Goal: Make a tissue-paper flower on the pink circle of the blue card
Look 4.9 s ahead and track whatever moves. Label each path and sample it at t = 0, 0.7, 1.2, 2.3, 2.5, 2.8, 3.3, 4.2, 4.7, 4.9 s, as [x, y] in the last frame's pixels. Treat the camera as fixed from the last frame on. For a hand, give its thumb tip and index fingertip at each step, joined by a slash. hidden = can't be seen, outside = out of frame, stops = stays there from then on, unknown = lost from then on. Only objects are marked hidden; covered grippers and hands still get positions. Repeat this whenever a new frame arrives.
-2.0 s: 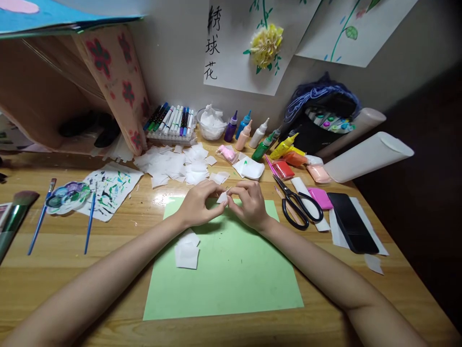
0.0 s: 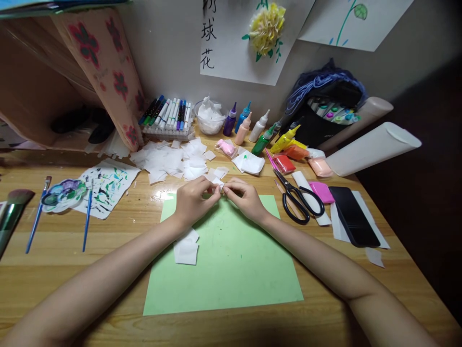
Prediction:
left hand: [219, 188]/[215, 192] [223, 190]/[228, 187] [222, 191]/[222, 189] [221, 190]/[219, 192] [221, 190]/[219, 192] [221, 190]/[219, 192] [221, 191]/[221, 192] [221, 192]/[220, 195] [221, 191]/[219, 190] [221, 192]/[219, 190]
right hand: [224, 190]/[220, 195] [228, 183]/[228, 198] [227, 188]/[224, 198] [224, 192]/[224, 201] [224, 191]/[224, 201] [224, 191]/[224, 201] [223, 190]/[222, 198] [225, 194]/[222, 198] [226, 191]/[229, 204] [226, 189]/[234, 204]

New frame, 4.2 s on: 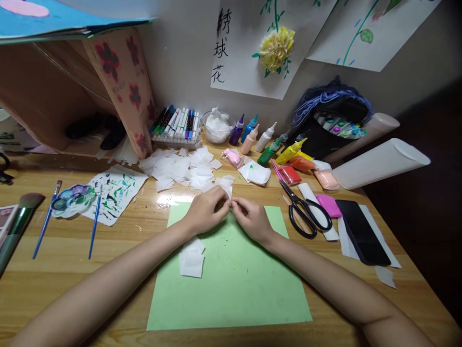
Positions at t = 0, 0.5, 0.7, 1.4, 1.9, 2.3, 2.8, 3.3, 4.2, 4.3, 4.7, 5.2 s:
thin white tissue piece: [230, 199] [231, 201] [231, 201] [231, 201] [230, 200] [230, 200] [230, 200] [230, 200] [230, 199] [230, 197] [225, 190] [230, 193]
left hand: [229, 203]/[227, 206] [228, 202]/[226, 201] [228, 202]/[227, 200] [227, 202]/[226, 203] [226, 201]/[224, 203] [226, 202]/[223, 204] [227, 202]/[223, 204] [227, 202]/[224, 204] [226, 196]/[224, 200] [224, 193]/[221, 199] [211, 183]/[210, 191] [221, 188]/[219, 194]
right hand: [232, 204]/[228, 208] [234, 201]/[236, 215] [234, 200]/[241, 215] [233, 200]/[238, 214] [231, 200]/[230, 203] [231, 201]/[230, 204] [231, 201]/[231, 204] [231, 200]/[231, 204] [234, 199]/[237, 202] [236, 197]/[239, 200] [243, 192]/[245, 194] [229, 200]/[234, 202]

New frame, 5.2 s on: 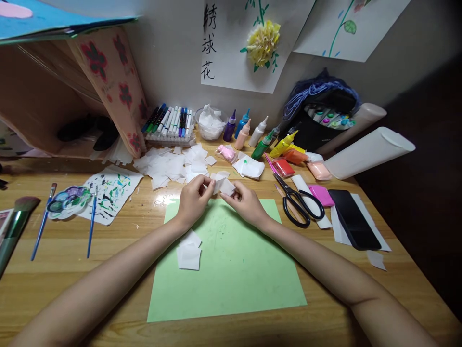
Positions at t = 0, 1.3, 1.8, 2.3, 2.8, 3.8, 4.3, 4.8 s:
left hand: [215, 183]/[213, 189] [222, 197]/[221, 196] [219, 194]/[214, 200] stops
right hand: [224, 194]/[229, 196] [233, 187]/[227, 203] [223, 198]/[222, 205] [224, 196]/[230, 210] [223, 198]/[222, 204] stops

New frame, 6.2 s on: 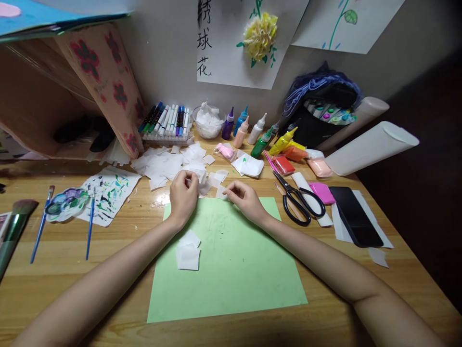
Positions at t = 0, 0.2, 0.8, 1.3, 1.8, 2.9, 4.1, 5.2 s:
left hand: [196, 174]/[197, 182] [214, 185]/[212, 188] [202, 174]/[200, 180] [224, 196]/[220, 176] [216, 190]/[216, 188] [223, 195]/[221, 193] [221, 193]/[221, 196] [224, 197]/[222, 195]
right hand: [225, 191]/[226, 195] [219, 198]/[224, 195] [228, 187]/[231, 196] [227, 189]/[229, 197] [224, 193]/[230, 202] [228, 187]/[227, 206] [223, 197]/[225, 209] [224, 199]/[225, 208]

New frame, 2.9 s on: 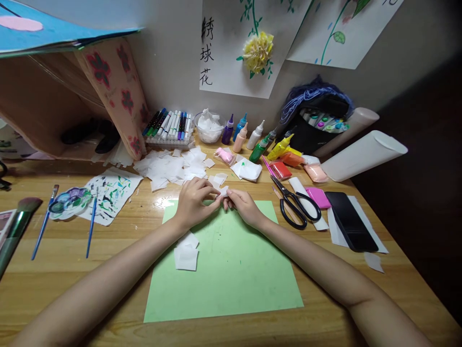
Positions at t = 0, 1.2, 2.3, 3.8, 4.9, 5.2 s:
left hand: [222, 197]/[220, 195] [221, 195]/[220, 198] [223, 199]/[221, 197] [216, 194]/[215, 195] [190, 177]/[190, 171] [186, 178]/[186, 172]
right hand: [227, 190]/[226, 208] [222, 199]/[224, 211] [223, 201]/[224, 210] [225, 198]/[226, 207] [227, 194]/[229, 182] [194, 265]/[185, 246]

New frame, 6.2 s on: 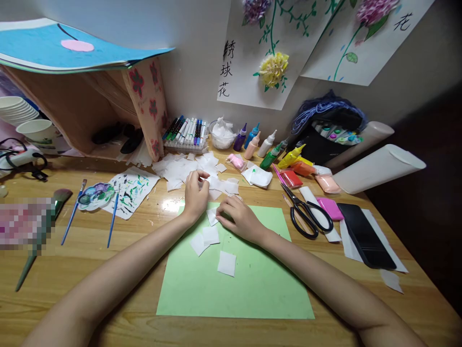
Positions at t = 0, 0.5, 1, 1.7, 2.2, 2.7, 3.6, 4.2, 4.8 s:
white tissue square: [213, 216] [229, 203] [230, 202] [233, 190] [233, 194] [232, 197] [232, 199] [232, 197] [230, 195]
left hand: [204, 182]/[208, 179] [230, 194]/[224, 205] [229, 199]/[224, 206] [231, 201]/[227, 204] [230, 194]/[230, 189] [231, 198]/[230, 199] [232, 198]/[231, 200] [228, 193]/[227, 197] [223, 189]/[222, 185]
right hand: [218, 216]/[217, 217] [235, 206]/[230, 204] [237, 207]/[232, 208] [238, 193]/[240, 196] [237, 195]/[237, 207] [233, 199]/[234, 209] [233, 200]/[234, 207] stops

